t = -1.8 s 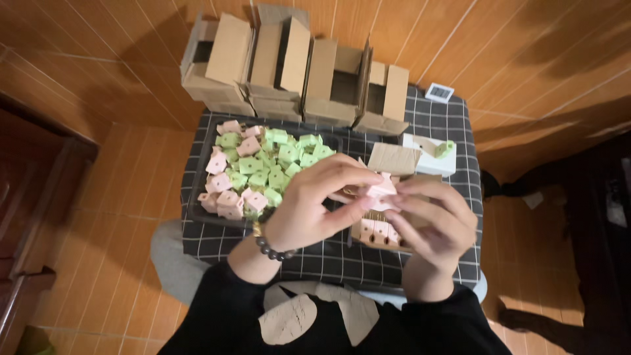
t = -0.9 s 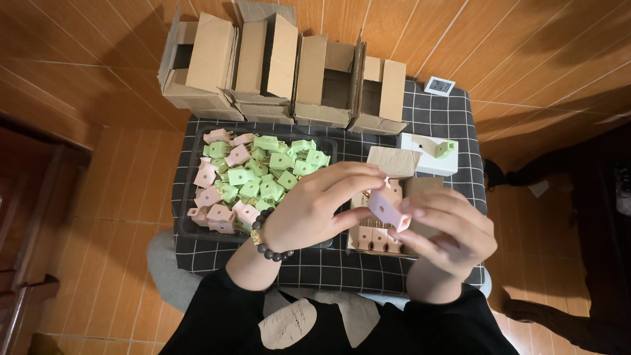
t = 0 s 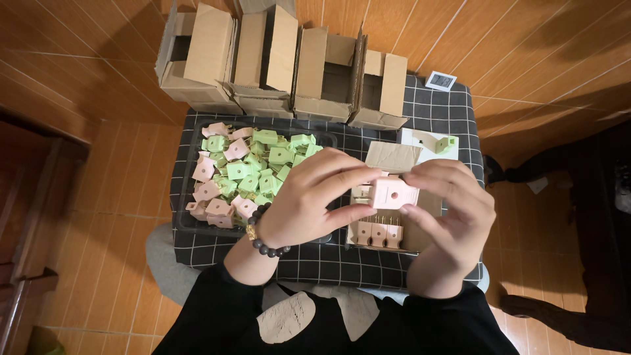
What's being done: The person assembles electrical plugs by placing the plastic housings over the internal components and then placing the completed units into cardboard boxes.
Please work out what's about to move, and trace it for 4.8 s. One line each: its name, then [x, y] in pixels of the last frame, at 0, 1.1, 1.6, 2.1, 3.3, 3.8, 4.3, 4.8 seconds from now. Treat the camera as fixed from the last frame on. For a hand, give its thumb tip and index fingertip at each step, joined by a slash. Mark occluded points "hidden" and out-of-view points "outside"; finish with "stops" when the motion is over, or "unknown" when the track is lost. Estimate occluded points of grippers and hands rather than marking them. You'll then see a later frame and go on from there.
pink two-pin plug: [393, 194] [393, 201] [389, 199] [385, 201] [384, 206] [389, 204] [390, 191] [392, 205]
left hand: [375, 209]/[376, 171] [393, 213]/[402, 186] [389, 216]/[391, 178] [389, 214]/[389, 186] [385, 216]/[389, 184] [390, 230]/[388, 184] [377, 208]/[387, 202] [383, 206]/[403, 183]
right hand: [397, 205]/[409, 182] [396, 218]/[408, 192] [398, 214]/[411, 185] [395, 215]/[406, 189] [397, 221]/[405, 193] [396, 225]/[405, 201] [398, 207]/[408, 196] [391, 222]/[426, 205]

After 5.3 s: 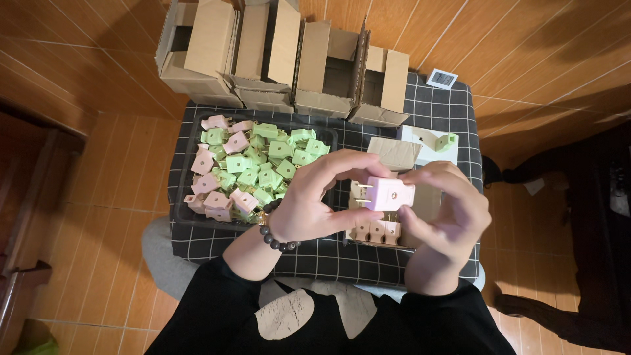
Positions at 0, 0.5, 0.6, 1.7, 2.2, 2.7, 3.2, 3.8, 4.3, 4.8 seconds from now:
left hand: [384, 215]/[379, 158] [400, 222]/[399, 179] [397, 214]/[394, 174] [383, 207]/[387, 174] [386, 200]/[394, 168] [390, 224]/[379, 174] [379, 192]/[382, 177] [382, 207]/[397, 195] [386, 207]/[396, 188] [395, 225]/[403, 180]
right hand: [397, 202]/[418, 176] [376, 210]/[391, 180] [374, 213]/[390, 176] [393, 199]/[391, 176] [398, 205]/[405, 177] [399, 210]/[402, 188] [399, 200]/[405, 181] [408, 188]/[394, 173] [384, 218]/[397, 187] [411, 209]/[411, 175]

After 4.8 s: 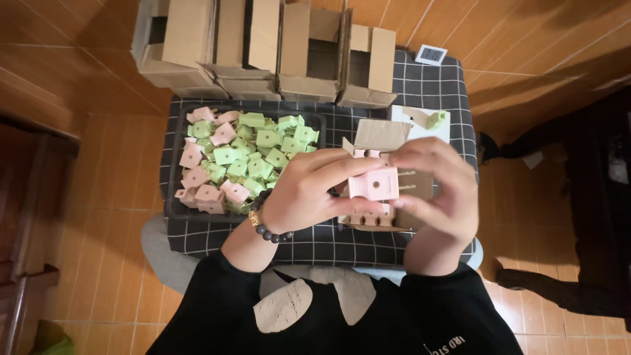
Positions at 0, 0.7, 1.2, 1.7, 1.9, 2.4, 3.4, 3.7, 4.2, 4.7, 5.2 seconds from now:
pink two-pin plug: [375, 184] hidden hidden [431, 99] [439, 86] hidden hidden [436, 93] [395, 156] stops
left hand: [378, 209]/[383, 163] [417, 101]/[418, 94] [433, 105]/[421, 108] [434, 111]/[423, 94] [429, 78]/[442, 86] [433, 96]/[428, 98] [427, 110]/[427, 92] [436, 100]/[454, 90] [391, 141]/[390, 150] [389, 152]/[389, 159] [360, 145]/[360, 132]
right hand: [394, 192]/[393, 157] [448, 102]/[442, 92] [452, 101]/[439, 97] [441, 105]/[441, 95] [445, 105]/[439, 98] [450, 101]/[439, 98] [427, 109]/[440, 96] [426, 113]/[440, 100] [428, 108]/[439, 101] [429, 111]/[441, 103] [429, 115]/[440, 106]

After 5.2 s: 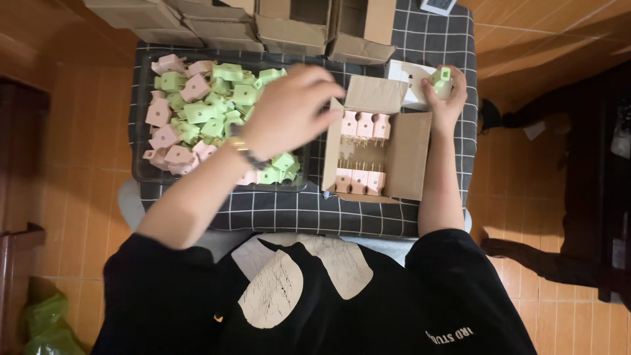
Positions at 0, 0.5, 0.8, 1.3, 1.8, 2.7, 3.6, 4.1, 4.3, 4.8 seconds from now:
pink two-pin plug: [205, 151] [205, 151] [211, 153] [214, 150] [318, 142] [358, 145] [368, 165] [360, 146] [359, 148] [356, 160]
left hand: [342, 111]/[343, 97] [219, 122]/[226, 112] [219, 154]/[225, 141] [208, 159]/[220, 142] [310, 162]/[303, 136] [346, 171]/[347, 121] [364, 179]/[369, 143] [350, 156]/[357, 119] [352, 174]/[345, 118] [350, 170]/[350, 129]
right hand: [425, 79]/[438, 69] [422, 82]/[440, 68] [422, 78]/[441, 66] [417, 88]/[438, 62] [372, 208]/[427, 129] [366, 174]/[381, 124] [360, 172]/[366, 128] [375, 163]/[396, 124] [374, 164]/[385, 128] [361, 189]/[377, 157]

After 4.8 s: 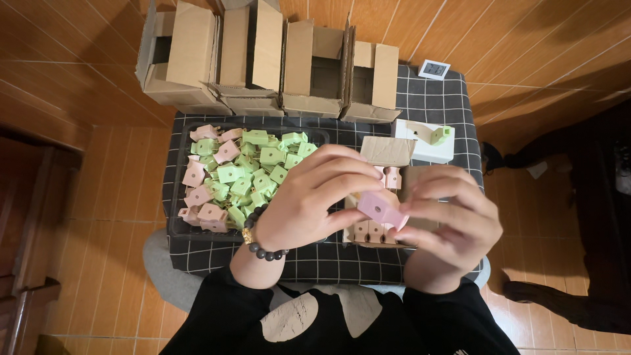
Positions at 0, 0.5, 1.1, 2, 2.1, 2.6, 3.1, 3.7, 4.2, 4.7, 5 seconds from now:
pink two-pin plug: [382, 210] [392, 209] [391, 205] [373, 207] [375, 208] [384, 211] [381, 196] [380, 208] [398, 157] hidden hidden
left hand: [376, 220]/[377, 184] [377, 233]/[381, 187] [382, 211]/[393, 189] [385, 235]/[378, 180] [386, 243]/[378, 182] [380, 236]/[382, 189] [383, 217]/[388, 181] [382, 228]/[375, 181] [401, 180]/[406, 128] [418, 121]/[419, 106] [423, 109]/[418, 110]
right hand: [389, 237]/[402, 208] [403, 221]/[417, 193] [411, 199]/[408, 177] [394, 229]/[396, 187] [395, 232]/[399, 189] [405, 233]/[404, 192] [384, 214]/[398, 178] [387, 210]/[391, 186] [450, 148]/[453, 130] [448, 115]/[443, 106] [446, 115]/[440, 106]

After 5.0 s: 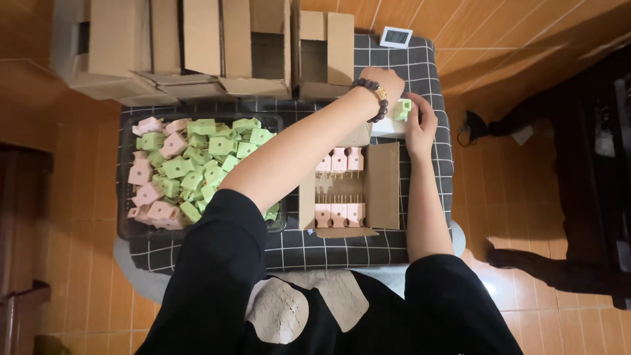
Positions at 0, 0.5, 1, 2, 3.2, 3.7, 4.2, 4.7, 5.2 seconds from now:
pink two-pin plug: hidden hidden hidden hidden [350, 158] hidden hidden hidden [342, 188]
left hand: [392, 96]/[387, 98] [396, 98]/[392, 103] [381, 80]/[391, 85] [411, 106]/[404, 105] [350, 160]/[351, 157] [338, 177]/[345, 184] [338, 183]/[342, 191] [339, 182]/[343, 193] [333, 185]/[322, 192]

